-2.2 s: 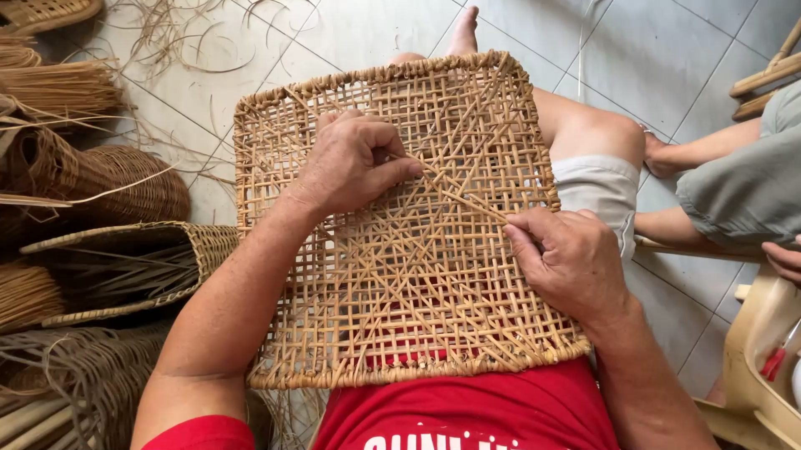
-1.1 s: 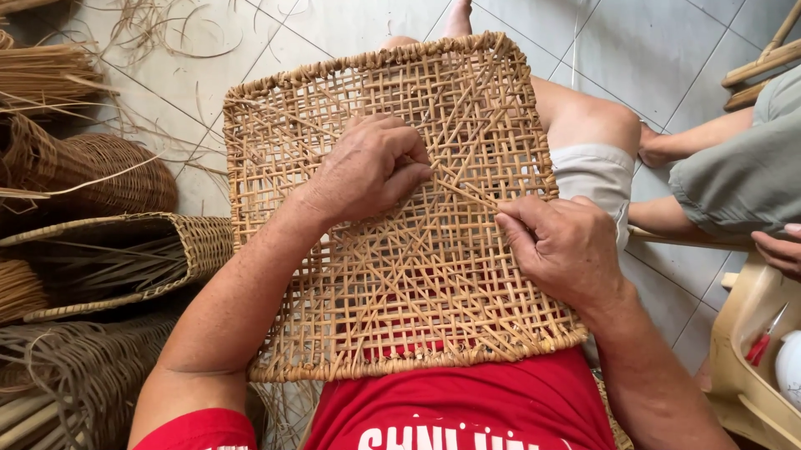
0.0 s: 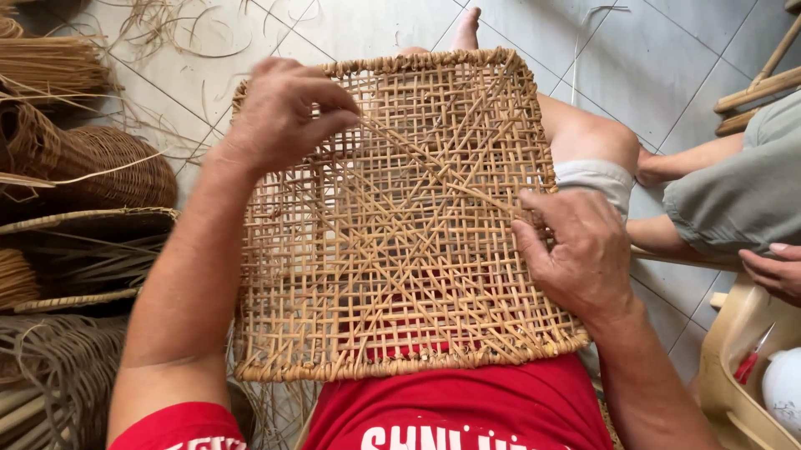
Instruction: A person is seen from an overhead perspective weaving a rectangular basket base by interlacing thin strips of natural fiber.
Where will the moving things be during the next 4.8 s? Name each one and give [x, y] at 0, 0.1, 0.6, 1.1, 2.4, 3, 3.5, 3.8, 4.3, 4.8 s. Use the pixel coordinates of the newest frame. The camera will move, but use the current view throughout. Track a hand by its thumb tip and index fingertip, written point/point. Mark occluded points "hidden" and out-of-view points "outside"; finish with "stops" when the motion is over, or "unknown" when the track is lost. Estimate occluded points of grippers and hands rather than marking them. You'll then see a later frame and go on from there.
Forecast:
rectangular woven rattan panel: [400, 215] [402, 215] [397, 214] [397, 213] [412, 229] [400, 224] stops
thin rattan weaving strip: [438, 166] [401, 145] [303, 93] [392, 133] [385, 143] [451, 124] [487, 144] [480, 147] [477, 162] [471, 160]
left hand: [358, 127]/[354, 114] [325, 104]/[319, 91] outside/[167, 43] [354, 73]/[334, 86] [306, 107]/[298, 101] [295, 102]/[302, 124] [488, 150]/[457, 120] [448, 126]/[443, 129] [437, 167]/[449, 163] [431, 168]/[437, 168]
right hand: [518, 222]/[522, 196] [522, 230]/[555, 168] [506, 239]/[531, 173] [498, 237]/[545, 161] [530, 212]/[562, 103] [592, 179]/[550, 196] [492, 171]/[480, 79] [507, 158]/[503, 154] [502, 164]/[502, 161] [502, 159]/[493, 151]

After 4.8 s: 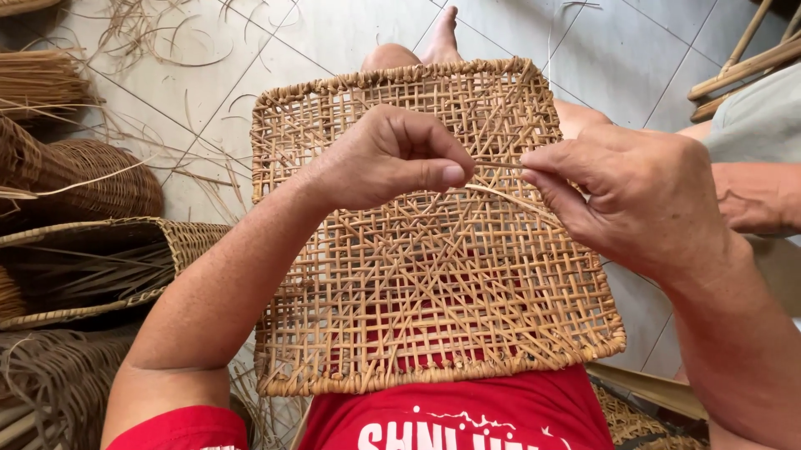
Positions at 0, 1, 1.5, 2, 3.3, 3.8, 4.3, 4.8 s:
thin rattan weaving strip: [501, 165] [617, 104] [482, 179] [477, 182] [505, 177] [494, 173] [479, 179] [630, 108]
left hand: [461, 173]/[465, 173] [421, 199]/[418, 173] [426, 191]/[431, 170] [434, 180]/[433, 179] [462, 174]/[486, 173] [454, 166]/[466, 171] [434, 227]/[433, 201] [433, 227]/[430, 200]
right hand: [529, 163]/[522, 156] [484, 169]/[486, 190] [494, 177]/[508, 179] [496, 192]/[501, 201] [524, 182]/[523, 183] [511, 172]/[516, 168] [534, 159]/[530, 183] [511, 171]/[507, 185]

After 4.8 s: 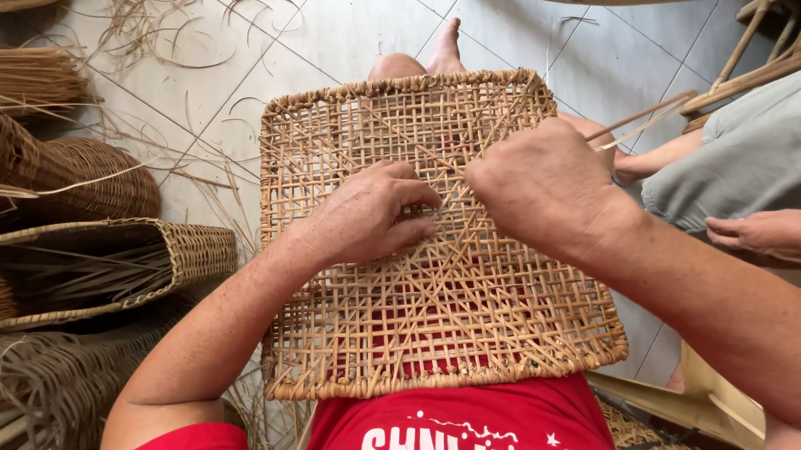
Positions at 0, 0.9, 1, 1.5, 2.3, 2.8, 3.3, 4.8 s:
thin rattan weaving strip: [632, 121] [482, 187] [481, 184] [521, 175] [574, 175] [513, 192] [511, 183] [536, 183]
left hand: [439, 233]/[436, 207] [444, 197]/[446, 184] [445, 196]/[448, 181] [442, 168]/[459, 138] [483, 218]/[509, 208] [493, 203]/[498, 200] [474, 195]/[488, 162] [464, 230]/[473, 173]
right hand: [515, 179]/[512, 193] [505, 185]/[520, 198] [504, 185]/[515, 202] [555, 180]/[559, 187] [513, 213]/[510, 210] [525, 198]/[524, 185] [528, 182]/[531, 179] [572, 193]/[574, 183]

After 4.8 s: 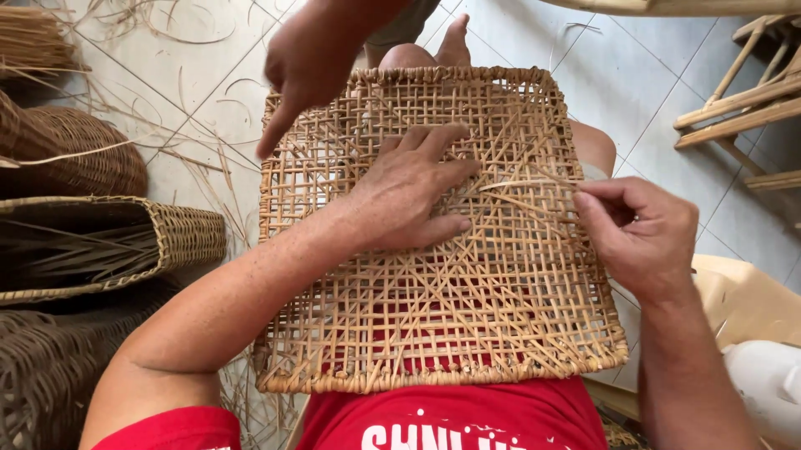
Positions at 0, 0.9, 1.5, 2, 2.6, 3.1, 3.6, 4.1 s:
rectangular woven rattan panel: [431, 229] [433, 233] [433, 233] [436, 232] [439, 232] [447, 226] stops
thin rattan weaving strip: [544, 183] [589, 223] [595, 228] [597, 230] [599, 226] [581, 211] [582, 213] [508, 192]
left hand: [471, 226]/[482, 169] [475, 228]/[478, 189] [480, 240]/[469, 188] [481, 249]/[474, 196] [464, 299]/[468, 229] outside outside [440, 312]/[454, 238]
right hand: [581, 195]/[583, 186] [651, 228]/[654, 225] [668, 229]/[673, 226] [670, 230]/[673, 226] [659, 230]/[664, 224] [640, 231]/[643, 228] [642, 237]/[645, 232] [610, 248]/[612, 239]

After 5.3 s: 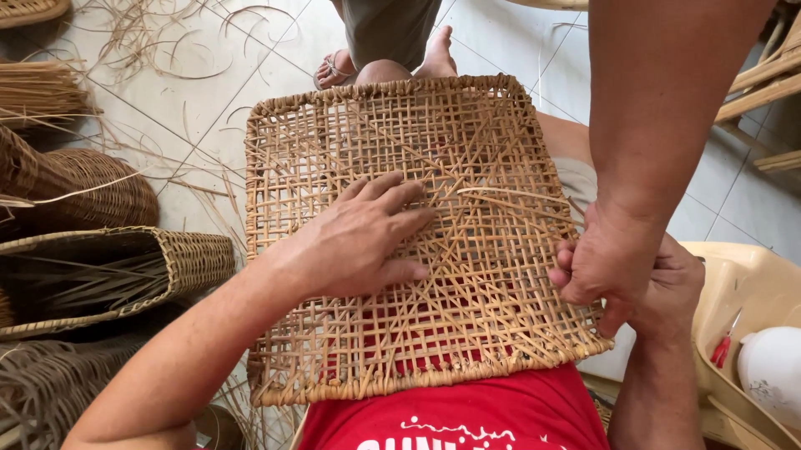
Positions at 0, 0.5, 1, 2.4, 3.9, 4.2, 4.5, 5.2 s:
thin rattan weaving strip: [532, 196] [574, 212] [560, 204] [537, 210] [511, 187] [492, 185] [621, 131] [475, 187]
left hand: [435, 272]/[441, 213] [459, 257]/[456, 183] [463, 331]/[459, 231] [475, 258]/[465, 192] [465, 278]/[470, 216] [465, 278]/[469, 214] [466, 275]/[467, 217] [454, 278]/[461, 225]
right hand: [587, 271]/[596, 226] [606, 238]/[609, 231] [607, 238]/[610, 231] [587, 247]/[586, 234] [528, 183]/[531, 176] [529, 165]/[535, 186] [522, 171]/[508, 199] [482, 175]/[496, 187]

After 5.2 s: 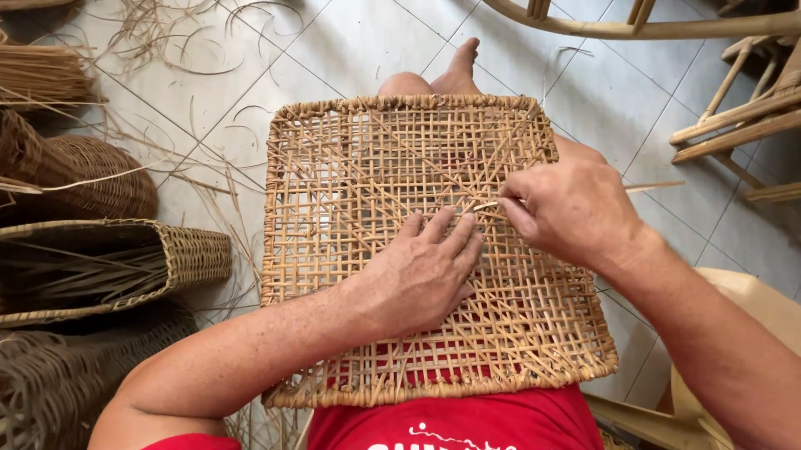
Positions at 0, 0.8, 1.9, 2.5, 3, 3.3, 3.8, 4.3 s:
thin rattan weaving strip: [492, 204] [633, 212] [499, 197] [498, 199] [513, 198] [532, 202] [534, 206] [513, 200]
left hand: [469, 292]/[476, 239] [462, 243]/[472, 213] [443, 218]/[447, 208] [444, 219]/[444, 210] [449, 220]/[447, 207] [452, 235]/[456, 211] [453, 250]/[458, 221] [434, 247]/[453, 226]
right hand: [500, 192]/[512, 205] [500, 206]/[500, 214] [511, 183]/[511, 191] [512, 192]/[518, 198] [525, 184]/[540, 204] [565, 210]/[561, 211] [565, 210]/[559, 211] [532, 189]/[553, 210]

